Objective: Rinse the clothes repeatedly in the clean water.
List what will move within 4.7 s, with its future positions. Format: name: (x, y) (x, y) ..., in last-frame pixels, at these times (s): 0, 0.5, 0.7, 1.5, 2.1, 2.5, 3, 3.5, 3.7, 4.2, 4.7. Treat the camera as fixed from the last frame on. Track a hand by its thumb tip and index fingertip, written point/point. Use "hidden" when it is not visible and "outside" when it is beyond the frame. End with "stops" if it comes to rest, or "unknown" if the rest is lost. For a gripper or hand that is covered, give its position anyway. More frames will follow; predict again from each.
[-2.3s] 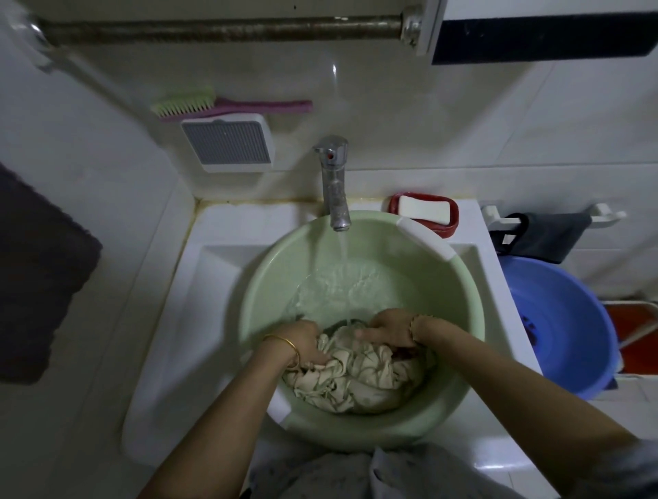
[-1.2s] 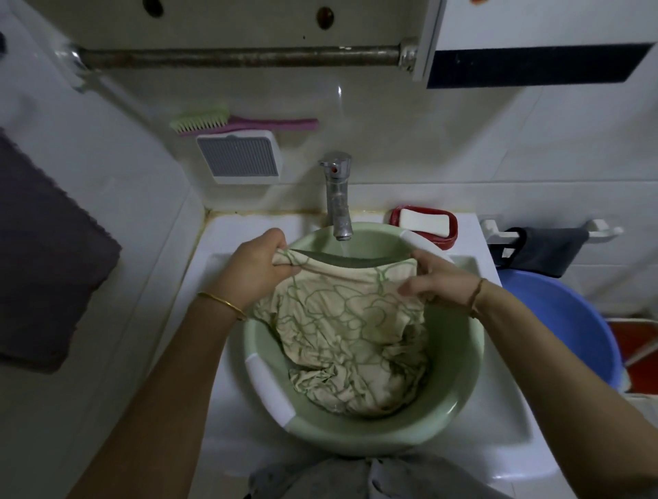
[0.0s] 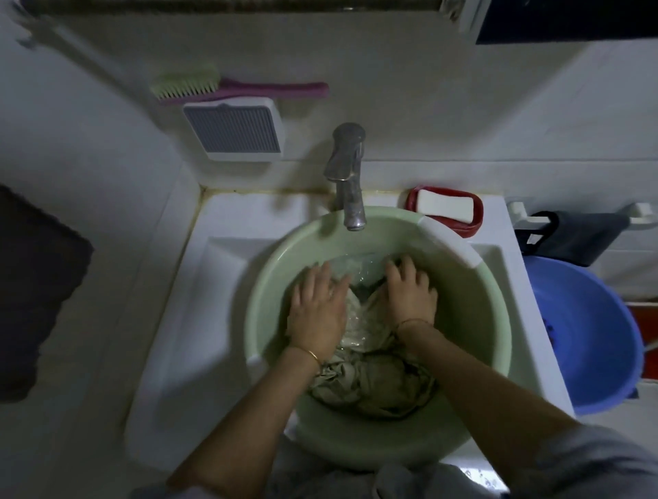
cream garment with green print: (367, 360) (363, 363) (357, 356) (364, 370) (364, 359) (365, 359) (362, 369) (367, 362) (374, 346) (371, 343) (373, 333)
left hand: (344, 308)/(346, 278) (341, 314)/(328, 287) (332, 289)/(339, 290) (343, 321)/(335, 304) (391, 278)/(375, 306) (348, 295)/(342, 292) (327, 308)/(331, 300) (356, 299)/(365, 306) (355, 267)/(348, 289) (363, 352)/(347, 306) (338, 291)/(343, 295)
right hand: (382, 288)/(390, 258) (364, 311)/(358, 279) (369, 299)/(366, 288) (348, 318)/(350, 290) (338, 288)/(344, 306) (362, 294)/(375, 267) (368, 312)/(362, 289) (362, 276)/(362, 296) (405, 283)/(407, 290) (367, 311)/(364, 277) (373, 251)/(371, 261)

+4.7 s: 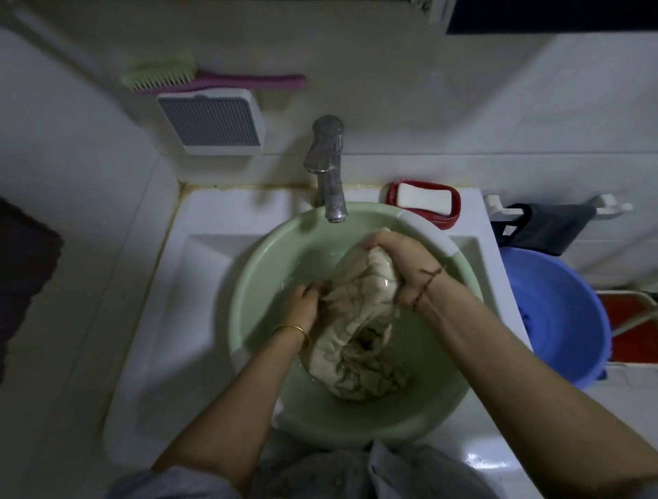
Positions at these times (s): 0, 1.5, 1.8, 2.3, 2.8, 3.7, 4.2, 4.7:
cream garment with green print: (357, 324) (339, 308) (342, 295) (359, 304) (345, 314) (347, 309) (335, 304) (356, 324)
left hand: (322, 284)/(327, 289) (318, 316)/(309, 281) (313, 254)/(339, 263) (339, 274)/(332, 283) (336, 311)/(324, 295) (339, 302)/(322, 270) (312, 257)/(337, 274) (328, 302)/(322, 306)
right hand: (354, 241)/(352, 252) (360, 298)/(361, 265) (353, 301)/(351, 282) (366, 301)/(365, 285) (361, 298)/(363, 262) (355, 305)/(360, 257) (334, 272)/(339, 281) (349, 268)/(356, 263)

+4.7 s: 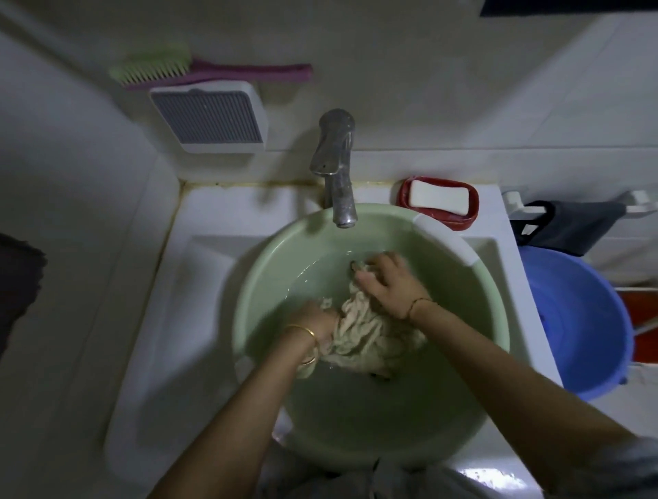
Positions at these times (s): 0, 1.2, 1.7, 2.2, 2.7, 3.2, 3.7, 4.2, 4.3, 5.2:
cream garment with green print: (365, 331) (348, 348) (342, 347) (338, 360) (356, 346) (349, 353) (346, 340) (333, 326) (334, 324) (326, 314)
left hand: (335, 309)/(329, 311) (343, 324)/(307, 313) (348, 317)/(329, 298) (321, 267)/(344, 274) (341, 287)/(345, 298) (324, 288)/(315, 294) (350, 298)/(339, 257) (341, 271)/(349, 229) (336, 274)/(336, 244) (296, 226)/(305, 223)
right hand: (358, 272)/(365, 266) (376, 320)/(369, 295) (369, 301)/(379, 263) (327, 287)/(337, 311) (381, 257)/(389, 267) (373, 297)/(380, 290) (363, 269)/(362, 272) (373, 292)/(377, 279) (377, 276)/(399, 269) (376, 302)/(383, 307)

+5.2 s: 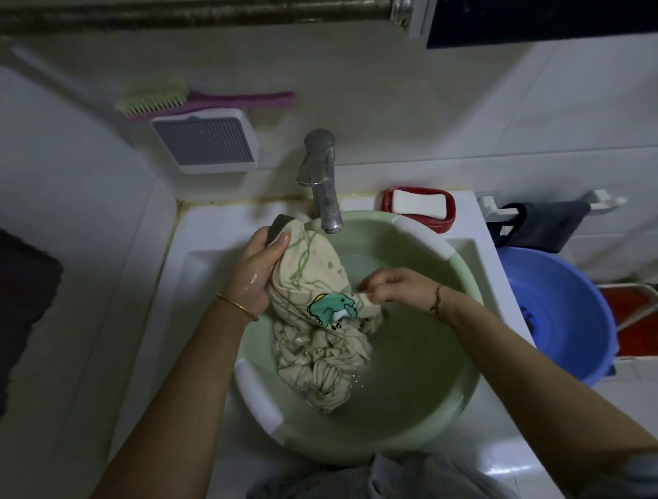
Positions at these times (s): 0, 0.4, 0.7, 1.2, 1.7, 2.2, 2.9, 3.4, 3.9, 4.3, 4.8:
cream garment with green print: (319, 314) (324, 314) (325, 301) (337, 331) (347, 367) (354, 355) (367, 351) (358, 339) (349, 337) (368, 321) (348, 238)
left hand: (287, 233)/(295, 230) (291, 231)/(301, 221) (284, 232)/(276, 238) (339, 288)/(329, 256) (332, 324)/(326, 302) (325, 300)/(341, 301) (348, 320)/(331, 299) (345, 348)/(329, 314) (296, 290)/(305, 271) (333, 235)/(340, 198) (303, 297)/(346, 308)
right hand: (365, 300)/(372, 305) (364, 325)/(353, 319) (389, 244)/(391, 256) (365, 282)/(367, 260) (354, 334)/(349, 305) (321, 289)/(324, 303) (365, 298)/(360, 284) (370, 262)/(382, 252) (381, 283)/(391, 273) (338, 243)/(340, 238) (383, 108)/(334, 136)

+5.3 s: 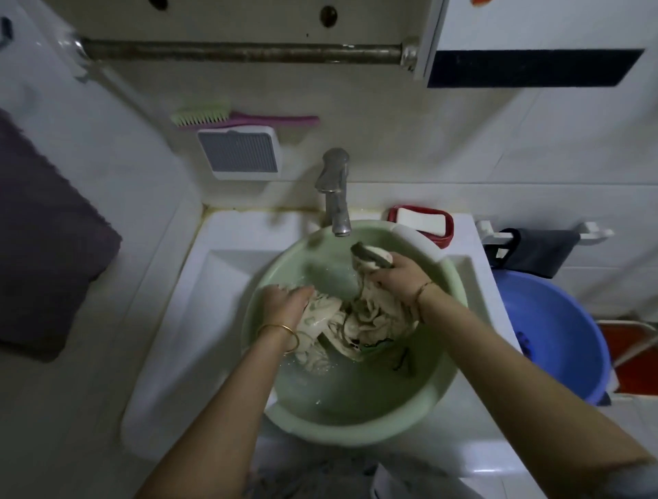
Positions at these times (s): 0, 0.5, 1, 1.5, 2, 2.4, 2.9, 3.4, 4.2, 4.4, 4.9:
cream garment with green print: (350, 317) (346, 316) (331, 308) (346, 335) (348, 347) (353, 356) (351, 355) (342, 339) (353, 333) (356, 343) (351, 313)
left hand: (321, 282)/(310, 286) (337, 330)/(330, 309) (312, 267)/(338, 272) (336, 299)/(336, 301) (337, 342)/(319, 318) (363, 335)/(354, 317) (348, 339)/(335, 304) (336, 284)/(349, 294) (347, 345)/(331, 319) (353, 372)/(331, 325) (334, 284)/(357, 289)
right hand: (368, 269)/(365, 263) (364, 319)/(353, 293) (323, 278)/(331, 289) (380, 285)/(383, 276) (389, 304)/(391, 298) (377, 296)/(381, 301) (356, 330)/(355, 298) (340, 295)/(342, 304) (340, 332)/(340, 286) (384, 322)/(367, 294) (345, 305)/(344, 300)

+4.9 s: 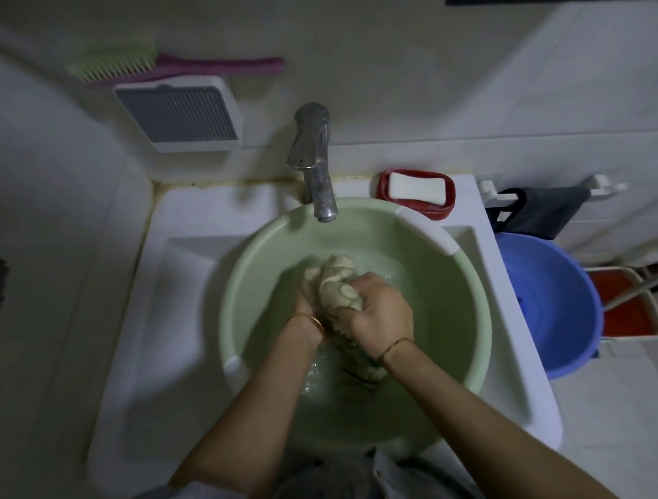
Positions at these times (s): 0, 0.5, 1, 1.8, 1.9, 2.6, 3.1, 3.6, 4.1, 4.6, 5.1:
cream garment with green print: (342, 309) (339, 320) (340, 324) (333, 254) (333, 248) (328, 281) (343, 311) (357, 314) (394, 298) (390, 296) (398, 316)
light green plastic basin: (355, 326) (355, 326) (355, 326) (355, 326) (355, 326) (355, 326) (347, 334) (369, 330) (434, 336) (486, 357) (530, 373)
left hand: (321, 271)/(347, 278) (308, 301)/(293, 287) (325, 348)/(318, 306) (360, 333)/(304, 283) (360, 313)/(310, 290) (317, 223)/(311, 227) (339, 265)/(332, 249) (347, 268)/(348, 244) (387, 247)/(387, 240) (383, 240)/(387, 237) (392, 249)/(394, 258)
right hand: (336, 308)/(334, 295) (350, 280)/(360, 256) (378, 292)/(370, 272) (349, 245)/(341, 215) (364, 252)/(353, 209) (367, 268)/(380, 277) (449, 250)/(430, 226) (454, 256)/(463, 217) (488, 222)/(501, 170) (474, 223)/(466, 169) (494, 234)/(491, 163)

